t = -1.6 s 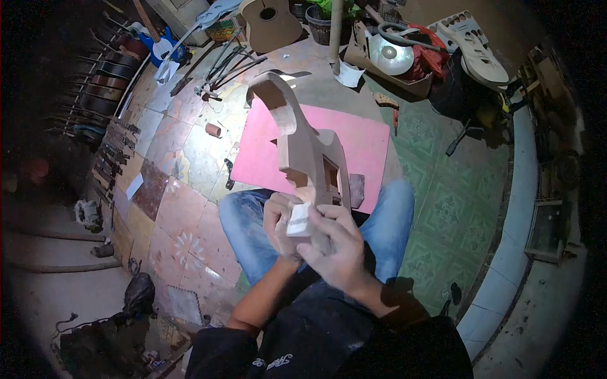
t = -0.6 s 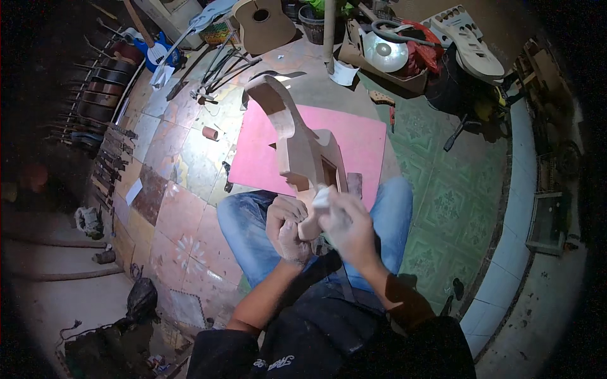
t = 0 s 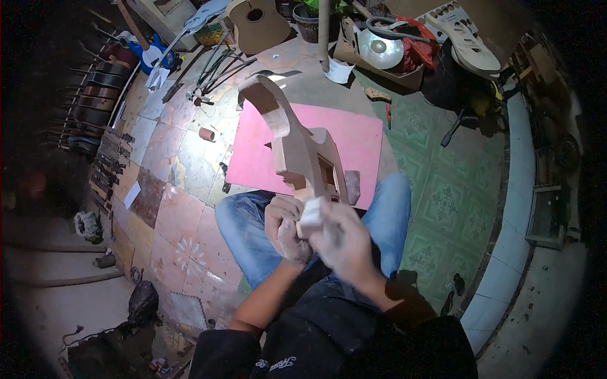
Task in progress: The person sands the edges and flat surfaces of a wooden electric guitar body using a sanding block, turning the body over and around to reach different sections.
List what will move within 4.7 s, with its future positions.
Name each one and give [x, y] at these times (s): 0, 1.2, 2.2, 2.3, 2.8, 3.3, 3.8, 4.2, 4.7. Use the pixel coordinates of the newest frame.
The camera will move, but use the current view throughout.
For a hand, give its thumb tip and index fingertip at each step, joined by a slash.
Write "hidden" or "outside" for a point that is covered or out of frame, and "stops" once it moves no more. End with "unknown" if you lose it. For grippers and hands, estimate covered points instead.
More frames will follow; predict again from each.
unfinished wooden electric guitar body: [303, 156] [318, 152] [340, 127] [342, 127] [350, 130] [354, 127] [359, 130] [361, 132] [361, 126]
white sanding block: [311, 213] [328, 220] [400, 150] [409, 150] [422, 147] [427, 145] [439, 142] [443, 139] [445, 134]
folded piece of sandpaper: hidden hidden [397, 158] [407, 159] [418, 157] [423, 149] [436, 138] [437, 139] [434, 132]
left hand: [289, 220]/[294, 219] [292, 202]/[303, 204] [393, 177]/[387, 142] [399, 175]/[394, 142] [415, 171]/[417, 144] [425, 160]/[421, 144] [433, 169]/[424, 150] [431, 174]/[425, 155] [425, 166]/[417, 150]
right hand: [315, 236]/[325, 204] [325, 246]/[338, 212] [397, 169]/[417, 132] [404, 173]/[427, 137] [420, 172]/[441, 139] [433, 166]/[441, 130] [444, 149]/[450, 120] [445, 151]/[448, 122] [439, 147]/[454, 118]

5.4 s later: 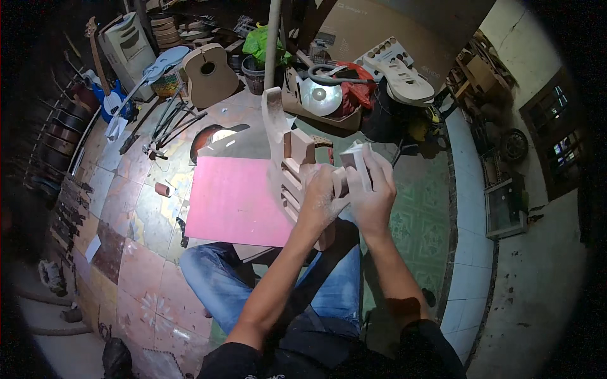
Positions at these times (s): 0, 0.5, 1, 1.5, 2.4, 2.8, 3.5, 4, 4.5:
unfinished wooden electric guitar body: [295, 171] [281, 171] [264, 189] [266, 178] [257, 195] [260, 202] [266, 194] [260, 196] [266, 206]
white sanding block: [358, 163] [353, 197] [316, 223] [307, 215] stops
folded piece of sandpaper: [348, 160] [348, 182] [312, 204] [312, 213] [245, 222] [240, 229] [240, 229] [230, 229] [238, 244]
left hand: [348, 188]/[339, 173] [310, 174]/[303, 170] [240, 175]/[246, 186] [232, 204]/[231, 219] [207, 219]/[217, 225] [216, 223]/[217, 226] [212, 212]/[218, 219] [208, 216]/[214, 221] [211, 242]/[213, 247]
right hand: [351, 172]/[363, 150] [352, 184]/[355, 171] [317, 201]/[312, 203] [308, 215]/[309, 210] [258, 239]/[246, 221] [249, 249]/[240, 228] [251, 249]/[240, 217] [243, 251]/[230, 224] [260, 256]/[244, 239]

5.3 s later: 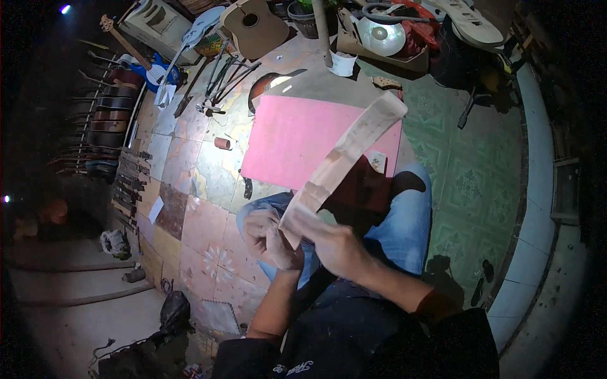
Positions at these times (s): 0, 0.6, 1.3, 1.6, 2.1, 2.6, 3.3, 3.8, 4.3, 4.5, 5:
unfinished wooden electric guitar body: [334, 171] [329, 173] [332, 174] [330, 174] [333, 171] [326, 170] [334, 164] [330, 160] [327, 156] [318, 157] [316, 156]
folded piece of sandpaper: [297, 217] [293, 211] [303, 229] [294, 225] [303, 219] [301, 219] [298, 201] [299, 198] [302, 194] [285, 206] [273, 213]
left hand: [267, 231]/[270, 220] [269, 227]/[268, 231] [268, 228]/[270, 229] [271, 228]/[268, 232] [270, 222]/[271, 228] [266, 222]/[267, 221] [271, 214]/[264, 221] [272, 211]/[266, 212] [262, 203]/[263, 204] [264, 201]/[264, 205] [257, 202]/[260, 208]
right hand: [319, 234]/[296, 213] [314, 247]/[284, 221] [313, 255]/[286, 229] [308, 250]/[281, 225] [314, 243]/[292, 218] [315, 243]/[291, 218] [320, 224]/[297, 203] [317, 218]/[295, 195] [311, 223]/[291, 194] [306, 224]/[287, 196] [292, 237]/[272, 205]

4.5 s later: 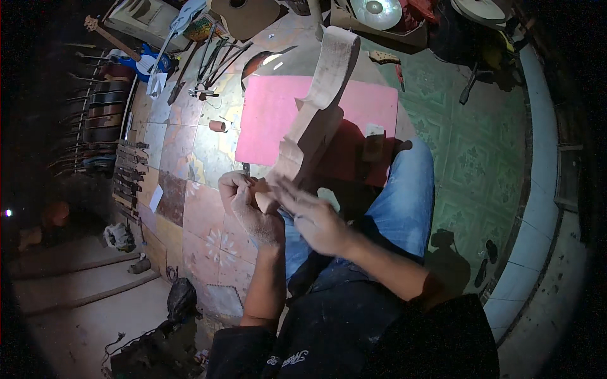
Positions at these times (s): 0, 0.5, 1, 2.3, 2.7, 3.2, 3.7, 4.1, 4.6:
unfinished wooden electric guitar body: [311, 132] [310, 131] [306, 127] [297, 129] [283, 132] [276, 134] [308, 157] [309, 164] [315, 158]
folded piece of sandpaper: [279, 186] [266, 194] [276, 179] [286, 163] [346, 143] [349, 178] [356, 190] [348, 211] [312, 189]
left hand: [254, 182]/[256, 185] [248, 183]/[252, 189] [243, 178]/[248, 180] [224, 167]/[230, 169] [235, 159]/[214, 160] [237, 161]/[204, 162] [284, 198]/[246, 196] [292, 211]/[262, 208] [309, 219]/[300, 224]
right hand: [301, 204]/[279, 175] [286, 219]/[264, 185] [294, 204]/[273, 177] [292, 193]/[271, 162] [352, 173]/[344, 140] [355, 199]/[345, 174] [357, 208]/[349, 180] [355, 223]/[339, 204] [332, 206]/[307, 191]

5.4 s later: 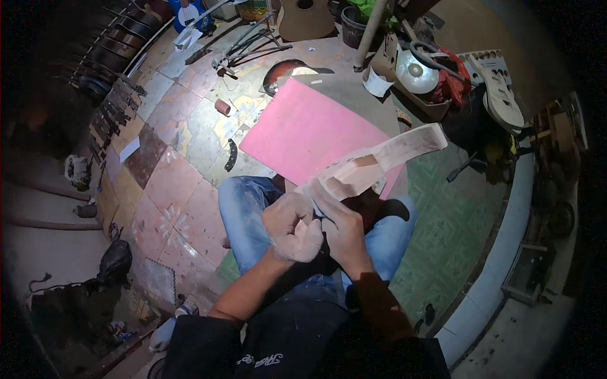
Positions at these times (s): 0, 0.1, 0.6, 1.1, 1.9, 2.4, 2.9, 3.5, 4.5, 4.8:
unfinished wooden electric guitar body: [349, 176] [348, 174] [351, 174] [352, 176] [352, 180] [360, 185] [362, 181] [365, 179] [349, 159] [335, 137]
folded piece of sandpaper: [314, 198] [316, 199] [319, 195] [317, 195] [310, 207] [314, 208] [330, 211] [346, 234] [344, 214] [345, 211]
left hand: [314, 213]/[299, 217] [312, 209]/[297, 214] [303, 208]/[295, 212] [303, 208]/[297, 213] [295, 219]/[281, 208] [300, 227]/[288, 218] [309, 219]/[299, 213] [321, 214]/[313, 203] [313, 170]/[296, 163] [297, 125]/[260, 110]
right hand: [328, 216]/[315, 192] [328, 222]/[315, 198] [327, 218]/[313, 191] [327, 219]/[312, 191] [322, 235]/[306, 205] [329, 229]/[311, 205] [339, 226]/[324, 202] [358, 244]/[346, 203] [357, 223]/[343, 188] [350, 223]/[344, 205]

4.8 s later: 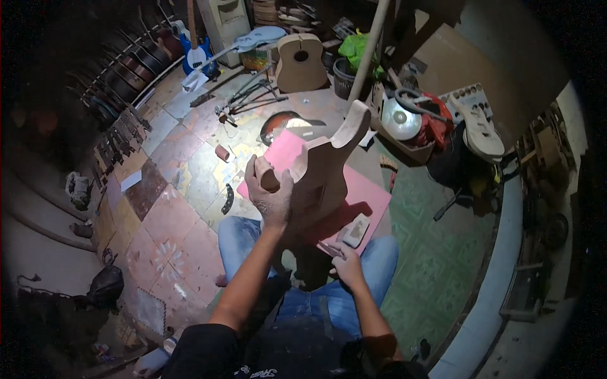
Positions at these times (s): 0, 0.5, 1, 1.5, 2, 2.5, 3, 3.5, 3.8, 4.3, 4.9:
unfinished wooden electric guitar body: [316, 182] [320, 178] [303, 176] [319, 182] stops
folded piece of sandpaper: [330, 249] [337, 249] [333, 250] [336, 247] [368, 199] [358, 195] [353, 200] [357, 199] [360, 198] [357, 202] hidden
left hand: [284, 173]/[255, 159] [308, 179]/[279, 163] [317, 171]/[297, 147] [338, 174]/[339, 167] [337, 185]/[342, 166] [339, 182]/[344, 165] [343, 180]/[346, 166] [345, 171]/[344, 168] stops
right hand: [335, 260]/[329, 244] [330, 260]/[327, 248] [332, 254]/[330, 242] [335, 251]/[337, 241] [361, 196]/[363, 195] [356, 197]/[360, 194] [356, 194]/[369, 191] [354, 198]/[367, 191] [358, 196]/[370, 191] [351, 198]/[364, 192] [357, 198]/[374, 194]

